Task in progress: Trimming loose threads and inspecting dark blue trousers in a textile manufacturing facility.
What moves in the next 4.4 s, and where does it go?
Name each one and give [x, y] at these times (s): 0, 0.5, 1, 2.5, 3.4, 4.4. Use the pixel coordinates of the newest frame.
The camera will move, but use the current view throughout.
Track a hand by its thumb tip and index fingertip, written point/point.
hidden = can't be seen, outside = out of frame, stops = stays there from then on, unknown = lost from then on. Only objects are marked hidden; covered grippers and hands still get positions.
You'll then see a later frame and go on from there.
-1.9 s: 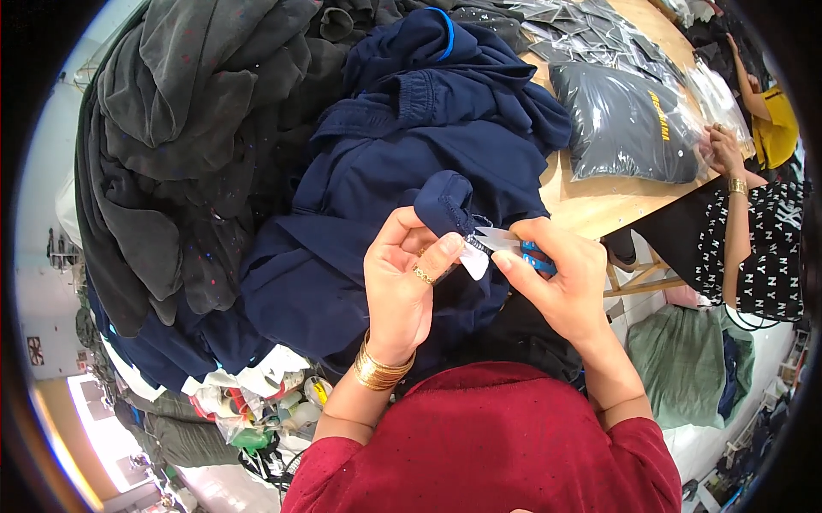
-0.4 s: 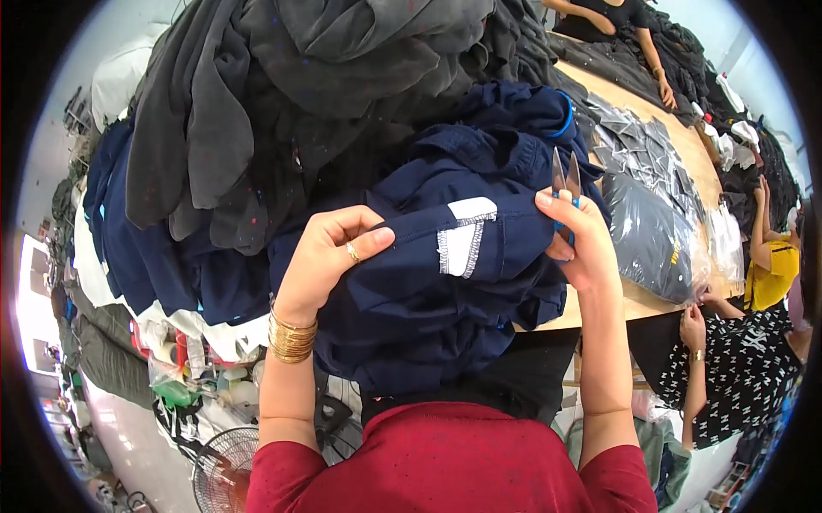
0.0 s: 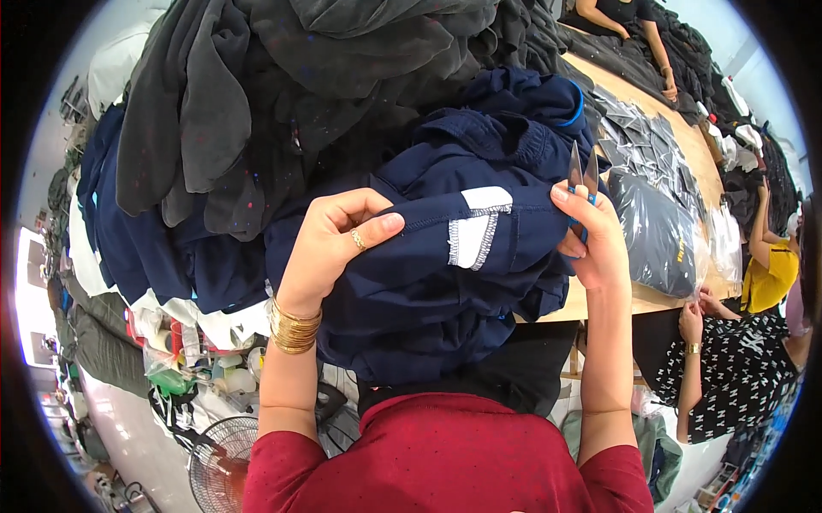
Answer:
blue-handled thread snips: [582, 189] [589, 189] [581, 186] [509, 260] [474, 257] [486, 246]
navy trousers with white stripe: [456, 237] [458, 233] [455, 234] [442, 223] [440, 223] [440, 216]
left hand: [399, 220]/[395, 227] [405, 211]/[403, 217] [392, 211]/[393, 215] [397, 250]/[401, 230] [410, 255]/[401, 230] [408, 256]/[402, 229]
right hand: [557, 189]/[555, 194] [562, 189]/[557, 194] [550, 191]/[547, 192] [472, 259]/[477, 234] [449, 273]/[475, 244] [458, 259]/[483, 239]

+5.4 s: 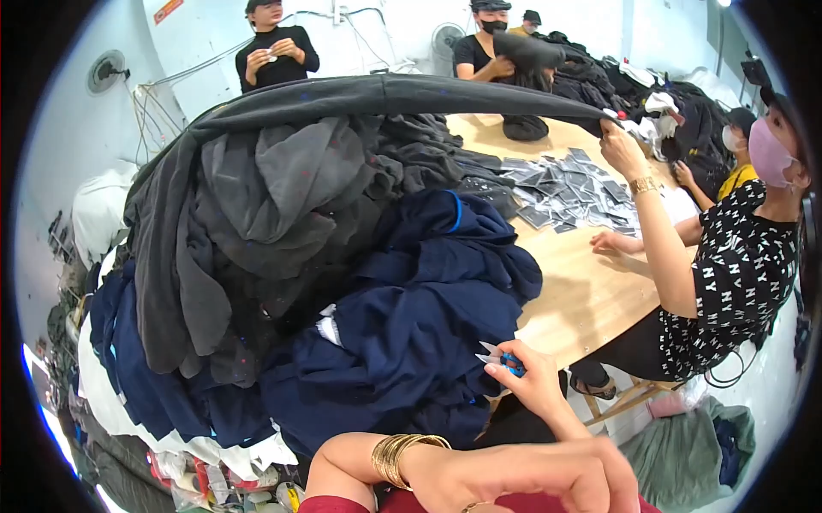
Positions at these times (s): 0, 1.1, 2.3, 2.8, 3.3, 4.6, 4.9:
blue-handled thread snips: [503, 359] [527, 391] [551, 360] [517, 344] [514, 339] [535, 345] [533, 344]
left hand: outside [371, 365]/[367, 350] [367, 368]/[360, 351] unknown
right hand: [488, 369]/[498, 354] [521, 401]/[530, 386] [539, 366]/[549, 355] [517, 350]/[522, 333] [512, 346]/[516, 328] [539, 333]/[544, 320] [488, 327]/[486, 316]

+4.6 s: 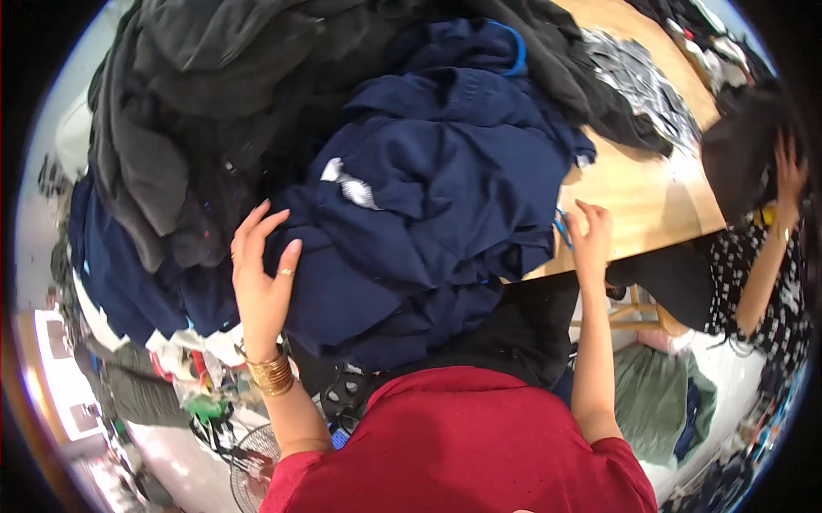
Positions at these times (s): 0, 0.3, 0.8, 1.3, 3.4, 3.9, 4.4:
left hand: [296, 243]/[286, 214] [303, 420]/[366, 389] outside unknown
right hand: [570, 215]/[578, 201] [524, 195]/[523, 180] [488, 253]/[490, 235] [527, 260]/[532, 242] unknown

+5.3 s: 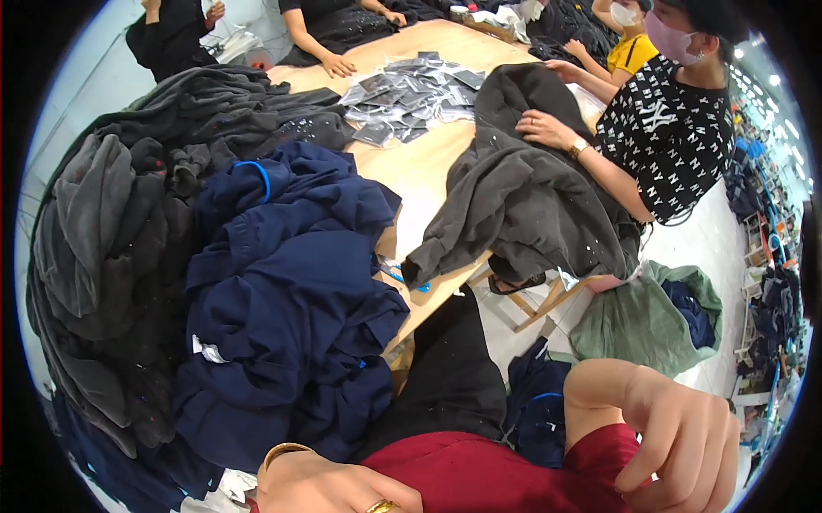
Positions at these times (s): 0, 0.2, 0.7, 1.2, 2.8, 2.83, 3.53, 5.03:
navy trousers with white stripe: [289, 308] [289, 308] [289, 308] [289, 308] [289, 308] [289, 308] [282, 351] [291, 302]
left hand: outside outside outside/[419, 512] outside [167, 429]/[162, 407] [177, 416]/[168, 396] [206, 425]/[196, 421] [225, 395]/[205, 356]

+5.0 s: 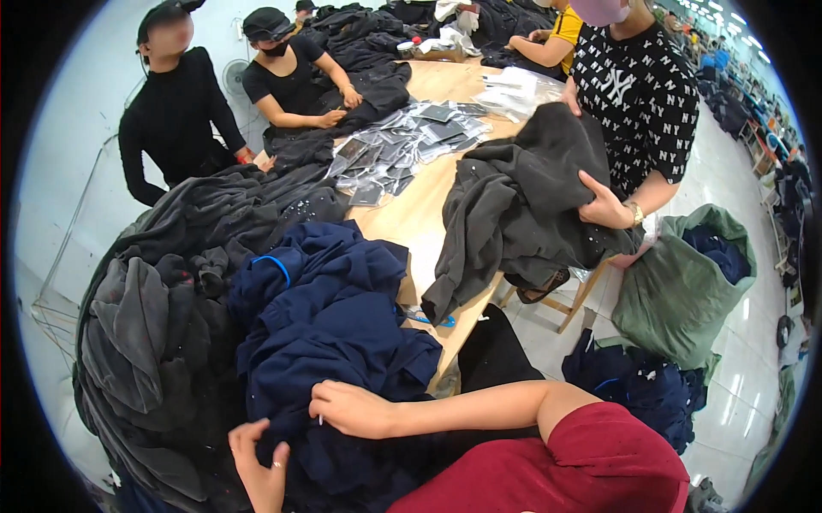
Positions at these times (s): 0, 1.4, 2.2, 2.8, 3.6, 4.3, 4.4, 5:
navy trousers with white stripe: [334, 366] [299, 393] [302, 402] [297, 393] [293, 351] [298, 375] [298, 375] [319, 361]
left hand: [292, 457]/[268, 427] [312, 501]/[317, 491] [306, 481]/[306, 460] [314, 476]/[313, 470] [282, 462]/[253, 465] [228, 458]/[242, 447] [227, 459]/[241, 448] [250, 446]/[247, 440]
right hand: [324, 421]/[317, 415] [365, 270]/[363, 271] [349, 353]/[344, 350] [324, 452]/[306, 443] [306, 427]/[294, 415] [341, 289]/[333, 293] [341, 288]/[334, 293] [377, 287]/[375, 283]

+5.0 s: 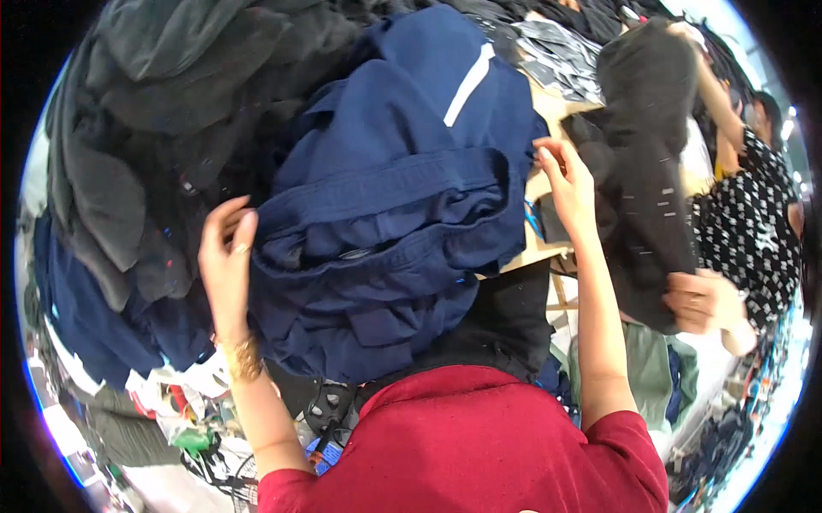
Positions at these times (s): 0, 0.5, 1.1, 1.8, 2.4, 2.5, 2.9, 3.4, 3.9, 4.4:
blue-handled thread snips: [530, 215] [538, 211] [444, 234] [436, 226] [434, 225] [434, 221] [412, 231] [451, 212] [463, 230] [461, 226]
navy trousers with white stripe: [405, 167] [405, 160] [405, 151] [410, 149] [411, 149] [413, 145] [416, 148] [416, 141] [415, 147] [418, 150]
left hand: [249, 213]/[246, 202] [349, 225]/[350, 213] [359, 235]/[355, 221] [359, 243]/[356, 227] [358, 225]/[355, 210] [360, 222]/[357, 204] [369, 231]/[363, 211] [370, 226]/[360, 201] [381, 220]/[375, 213] [379, 257]/[370, 221]
right hand: [540, 155]/[536, 150] [540, 218]/[548, 219] [459, 237]/[457, 229] [449, 227]/[451, 217] [446, 227]/[447, 218] [444, 222]/[446, 213] [420, 232]/[419, 234] [458, 208]/[448, 214] [446, 247]/[463, 215] [448, 242]/[468, 221]

